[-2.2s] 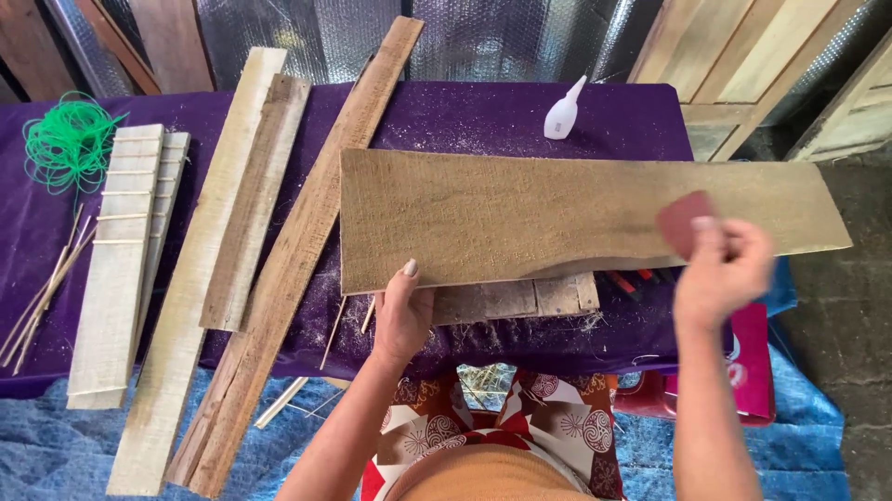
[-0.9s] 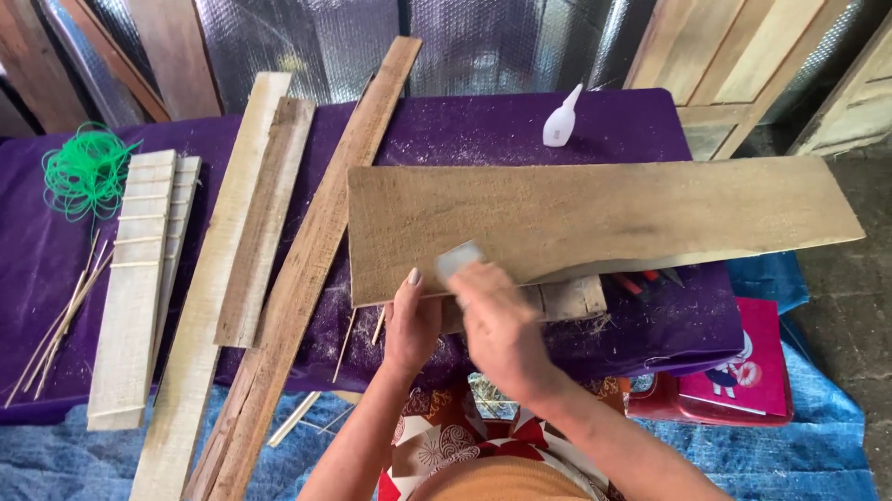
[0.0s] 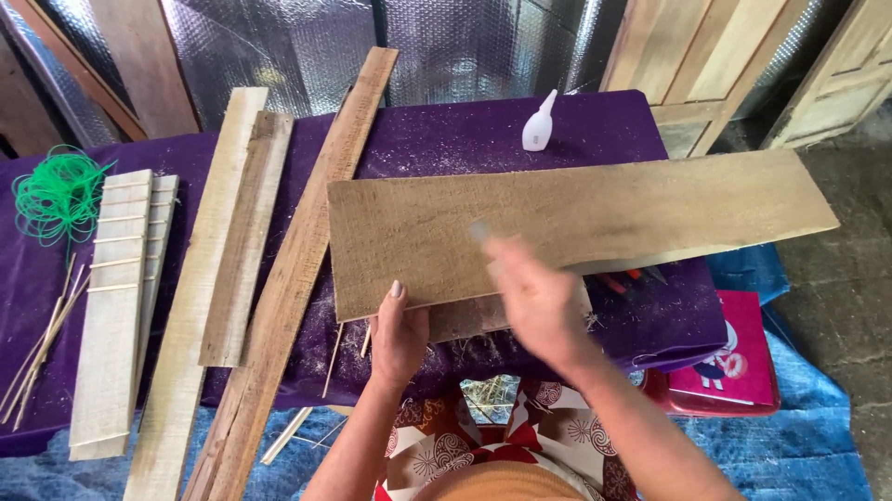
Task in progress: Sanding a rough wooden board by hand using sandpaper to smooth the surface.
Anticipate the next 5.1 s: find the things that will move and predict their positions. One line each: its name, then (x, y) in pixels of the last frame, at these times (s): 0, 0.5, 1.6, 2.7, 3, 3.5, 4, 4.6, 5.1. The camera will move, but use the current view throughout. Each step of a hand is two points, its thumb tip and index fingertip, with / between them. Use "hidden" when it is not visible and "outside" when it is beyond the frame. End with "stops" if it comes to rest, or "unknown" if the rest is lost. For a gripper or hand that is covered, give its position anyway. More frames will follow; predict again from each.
wide wooden board: (578, 223) (578, 223) (577, 221) (578, 225) (589, 220) (556, 229) (554, 225) (583, 222) (591, 223)
small piece of sandpaper: (481, 232) (532, 199) (431, 179) (610, 177) (399, 209) (336, 198) (369, 192) (359, 254) (573, 229)
left hand: (419, 308)/(401, 287) (413, 305)/(411, 290) (414, 309)/(402, 294) (410, 311)/(405, 292) (418, 306)/(399, 287) (400, 294)/(418, 281) (388, 293)/(416, 274) (315, 308)/(374, 270) (313, 316)/(361, 258)
right hand: (519, 254)/(509, 232) (529, 225)/(518, 213) (453, 204)/(436, 182) (603, 197)/(595, 183) (420, 230)/(402, 212) (367, 214)/(337, 202) (374, 235)/(353, 221) (368, 288)/(346, 276) (562, 267)/(548, 253)

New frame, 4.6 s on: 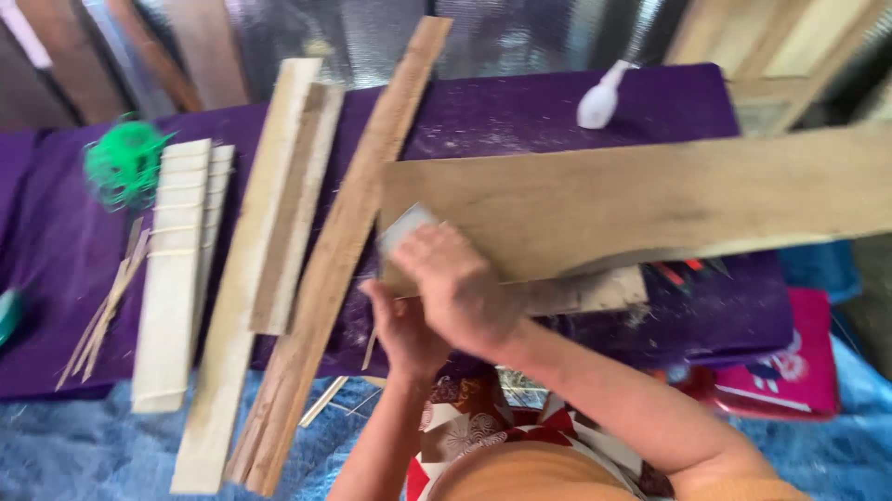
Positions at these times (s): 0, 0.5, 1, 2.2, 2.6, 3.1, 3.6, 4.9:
small piece of sandpaper: (407, 228) (633, 210) (495, 227) (418, 259) (419, 266) (590, 231) (476, 241) (518, 254)
left hand: (361, 281)/(418, 246) (360, 288)/(407, 232) (358, 284)/(404, 233) (369, 288)/(429, 253) (363, 286)/(433, 255) (354, 284)/(405, 232) (355, 278)/(411, 226) (356, 280)/(405, 231)
right hand: (414, 263)/(393, 250) (618, 250)/(603, 235) (498, 267)/(486, 249) (414, 304)/(393, 292) (429, 300)/(406, 292) (580, 272)/(562, 255) (473, 279)/(450, 263) (526, 287)/(501, 280)

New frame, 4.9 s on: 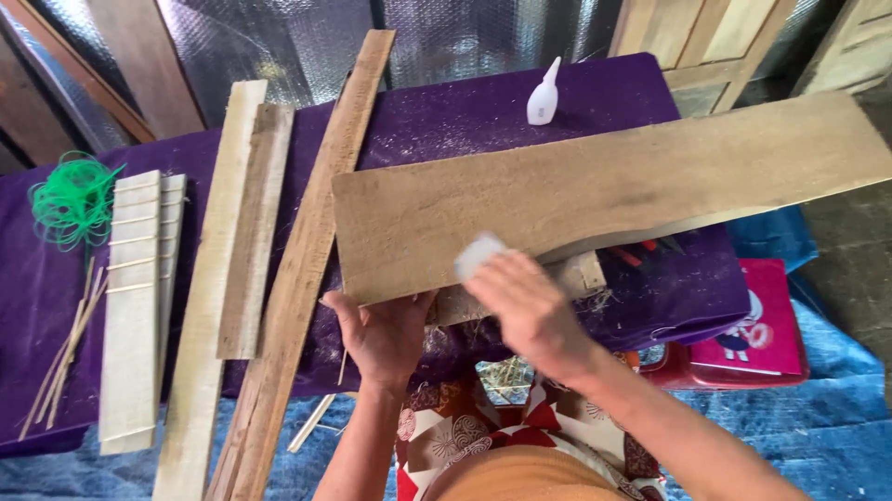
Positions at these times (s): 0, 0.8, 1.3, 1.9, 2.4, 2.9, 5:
wide wooden board: (606, 191) (605, 189) (612, 189) (612, 182) (623, 178) (634, 183) (551, 162)
small piece of sandpaper: (479, 255) (496, 246) (611, 185) (756, 139) (397, 192) (844, 119) hidden
left hand: (321, 297)/(367, 243) (317, 299)/(365, 239) (333, 300)/(368, 242) (331, 299)/(369, 244) (335, 290)/(371, 237) (345, 290)/(367, 239) (322, 271)/(308, 238)
right hand: (491, 286)/(466, 281) (510, 279)/(480, 271) (615, 218)/(592, 197) (738, 167)/(728, 143) (414, 220)/(391, 217) (817, 147)/(810, 118) unknown

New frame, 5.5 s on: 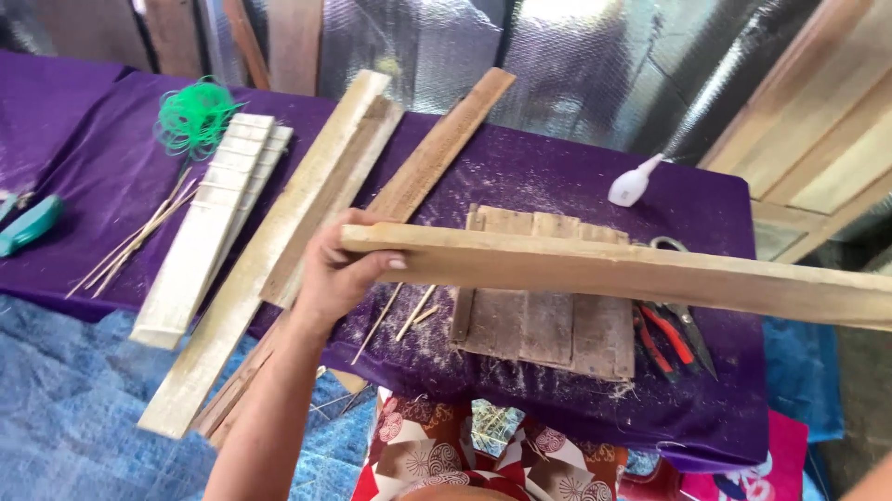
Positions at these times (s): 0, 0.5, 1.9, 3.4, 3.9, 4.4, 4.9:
wide wooden board: (630, 273) (663, 280) (658, 269) (620, 337) (606, 308) (596, 303) (595, 304)
small piece of sandpaper: hidden (420, 220) (843, 250) hidden hidden hidden (472, 284)
left hand: (412, 263)/(397, 222) (398, 258)/(395, 236) (378, 251)/(372, 221) (388, 337)/(388, 309) (367, 294)/(339, 248) (373, 288)/(378, 266) (379, 281)/(371, 256)

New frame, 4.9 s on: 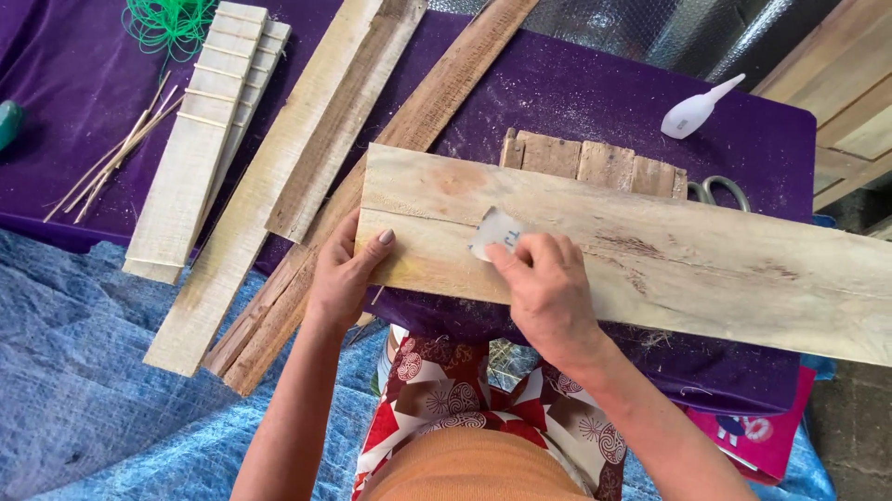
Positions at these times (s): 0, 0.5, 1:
small piece of sandpaper: (498, 234) (621, 248) (587, 236)
right hand: (514, 262)/(495, 257) (636, 275)/(607, 264) (590, 271)/(576, 248)

